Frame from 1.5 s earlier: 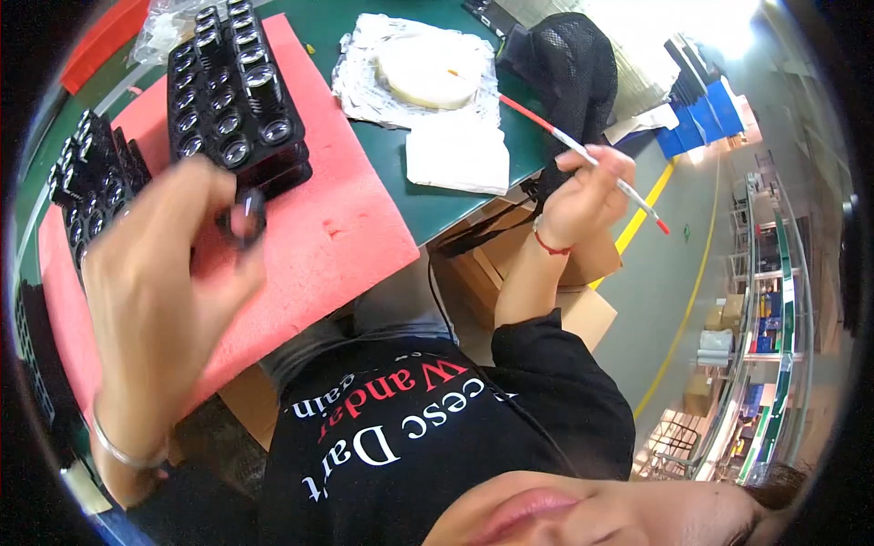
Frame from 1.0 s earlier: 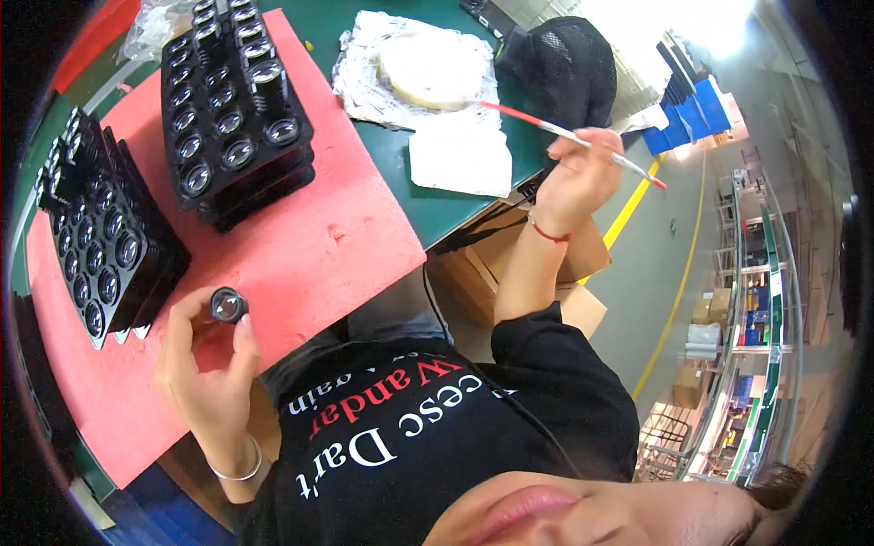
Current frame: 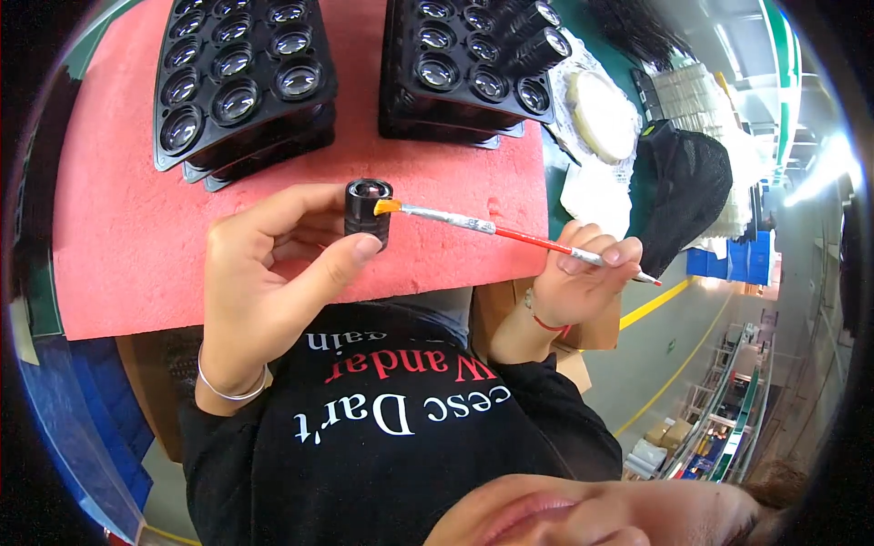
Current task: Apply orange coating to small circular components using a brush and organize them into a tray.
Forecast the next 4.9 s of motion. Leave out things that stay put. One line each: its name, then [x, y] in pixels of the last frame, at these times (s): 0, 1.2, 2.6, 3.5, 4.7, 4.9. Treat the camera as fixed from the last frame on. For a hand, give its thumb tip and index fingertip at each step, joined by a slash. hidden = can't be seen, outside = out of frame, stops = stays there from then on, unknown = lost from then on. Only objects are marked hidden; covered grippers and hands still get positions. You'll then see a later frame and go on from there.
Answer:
red-handled paintbrush: [516, 235] [522, 227] [671, 243] [582, 243] [532, 259] [531, 248]
black cylindrical lens component: [367, 212] [162, 2] hidden hidden hidden hidden
black cylindrical lens component: hidden hidden outside [396, 222] stops
left hand: [368, 242]/[355, 198] [167, 33]/[159, 2] outside [401, 253]/[387, 216] stops
right hand: [643, 271]/[609, 258] [641, 272]/[610, 263] [704, 291]/[686, 268] [675, 281]/[655, 273] [650, 282]/[619, 274] [647, 282]/[615, 270]

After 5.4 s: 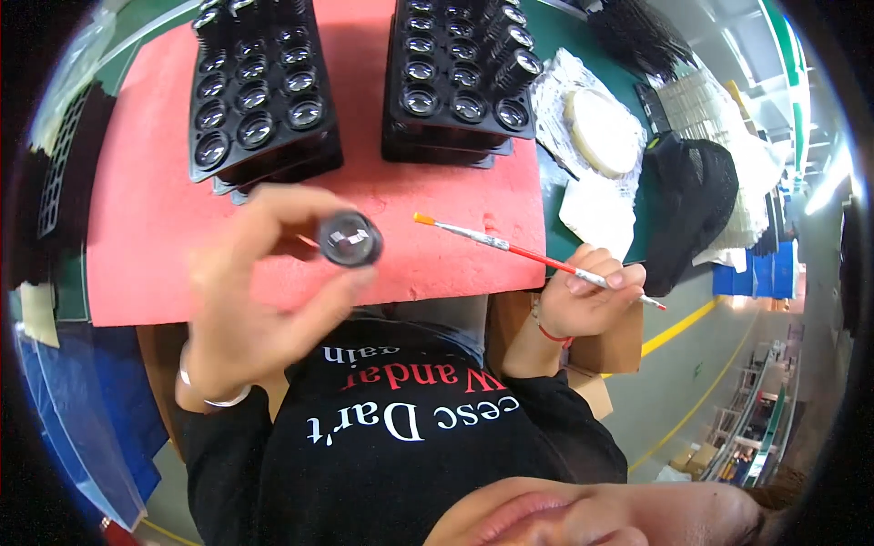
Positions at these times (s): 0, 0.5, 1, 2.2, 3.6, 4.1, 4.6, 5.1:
red-handled paintbrush: [533, 255] [531, 253] [535, 261] [680, 240] [531, 249] [544, 243] [535, 237] [537, 250]
black cylindrical lens component: [350, 239] [279, 16] hidden hidden hidden hidden [292, 23] [292, 23]
black cylindrical lens component: hidden hidden hidden [360, 226] [384, 237] [308, 260] [239, 36] hidden
left hand: [357, 258]/[341, 204] [283, 27]/[259, 9] [480, 62]/[423, 18] [356, 242]/[359, 209] [381, 258]/[379, 223] [316, 280]/[297, 215] [239, 50]/[214, 37] [287, 2]/outside
right hand: [646, 293]/[615, 282] [640, 292]/[609, 281] [640, 294]/[606, 282] [702, 252]/[683, 241] [651, 264]/[614, 261] [654, 265]/[623, 262] [643, 277]/[610, 268] [638, 285]/[606, 272]

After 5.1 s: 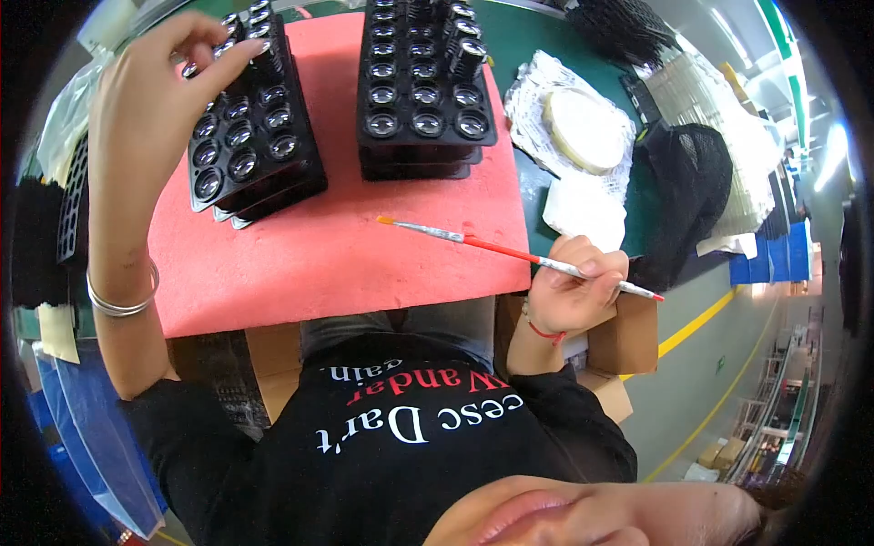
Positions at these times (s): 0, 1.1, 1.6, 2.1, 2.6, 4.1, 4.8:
red-handled paintbrush: [516, 253] [674, 227] [666, 210] [599, 236] [503, 259] [510, 250] [509, 257]
black cylindrical lens component: hidden [405, 289] [360, 260] [350, 250] [347, 256] [167, 111] hidden
left hand: [248, 51]/[214, 43] [358, 292]/[389, 256] [343, 278]/[337, 246] [351, 275]/[330, 251] [359, 279]/[336, 254] [178, 132]/[162, 110] [334, 42]/[291, 18]
right hand: [623, 277]/[589, 267] [708, 258]/[688, 242] [695, 218]/[675, 214] [691, 258]/[667, 260] [634, 264]/[595, 260] [632, 278]/[598, 270] [627, 280]/[592, 268]

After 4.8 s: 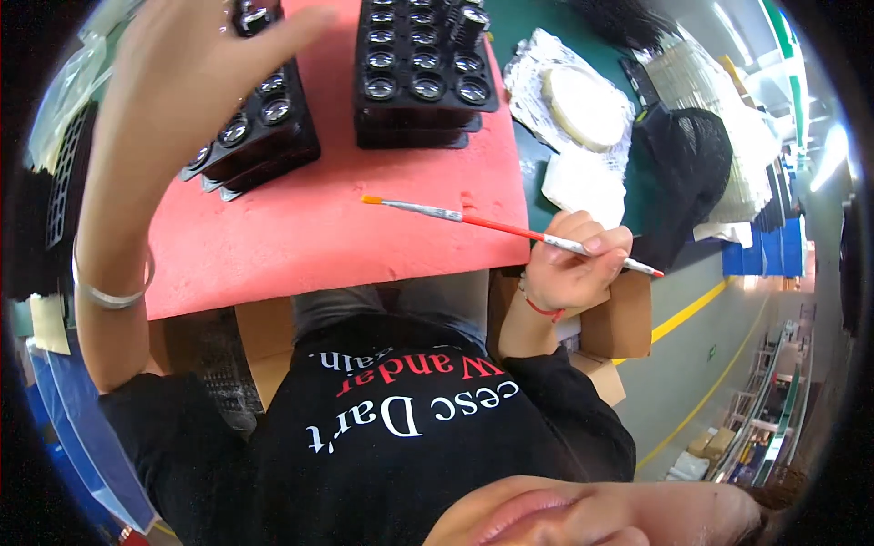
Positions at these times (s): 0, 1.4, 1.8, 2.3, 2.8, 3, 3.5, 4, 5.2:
red-handled paintbrush: [511, 229] [668, 205] [665, 216] [642, 192] [515, 248] [507, 241] [500, 237] [507, 233] [508, 239]
black cylindrical lens component: [468, 27] [352, 230] [347, 230] [348, 238] [357, 221] [356, 220] [348, 223] [337, 225] hidden
left hand: [345, 1]/outside [342, 246]/[350, 208] [348, 255]/[336, 213] [357, 268]/[332, 223] [362, 248]/[344, 210] [360, 249]/[345, 209] [347, 250]/[341, 207] [338, 254]/[328, 212] outside
right hand: [631, 258]/[595, 245] [704, 225]/[680, 214] [694, 246]/[676, 235] [695, 251]/[680, 237] [644, 257]/[607, 250] [636, 256]/[598, 248] [625, 251]/[589, 243] [632, 254]/[596, 246] [623, 263]/[588, 250]

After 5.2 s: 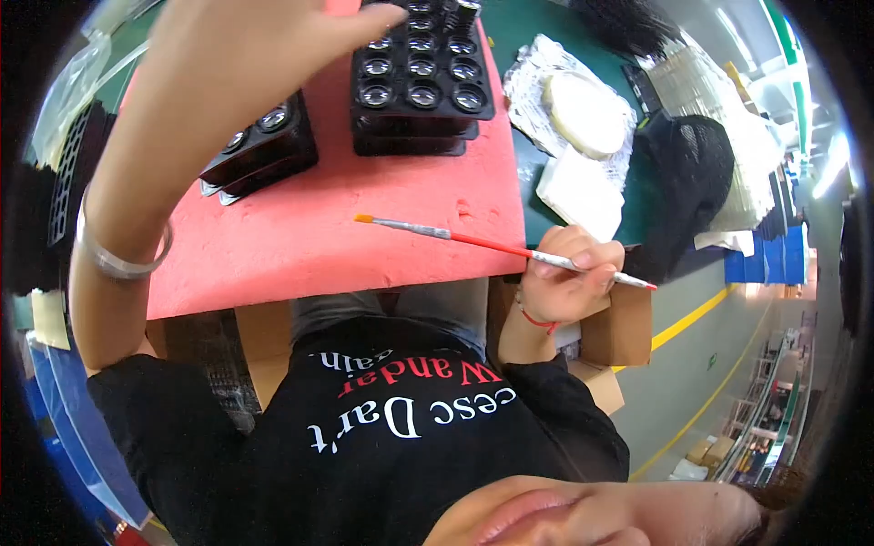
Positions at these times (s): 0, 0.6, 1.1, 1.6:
red-handled paintbrush: [503, 247] [583, 253] [668, 207] [653, 190]
black cylindrical lens component: [462, 16] outside [329, 230] [345, 235]
left hand: [389, 4]/outside [476, 12]/outside [335, 249]/[336, 216] [340, 246]/[334, 212]
right hand: [619, 272]/[583, 259] [675, 302]/[648, 288] [691, 219]/[674, 211] [704, 244]/[686, 231]

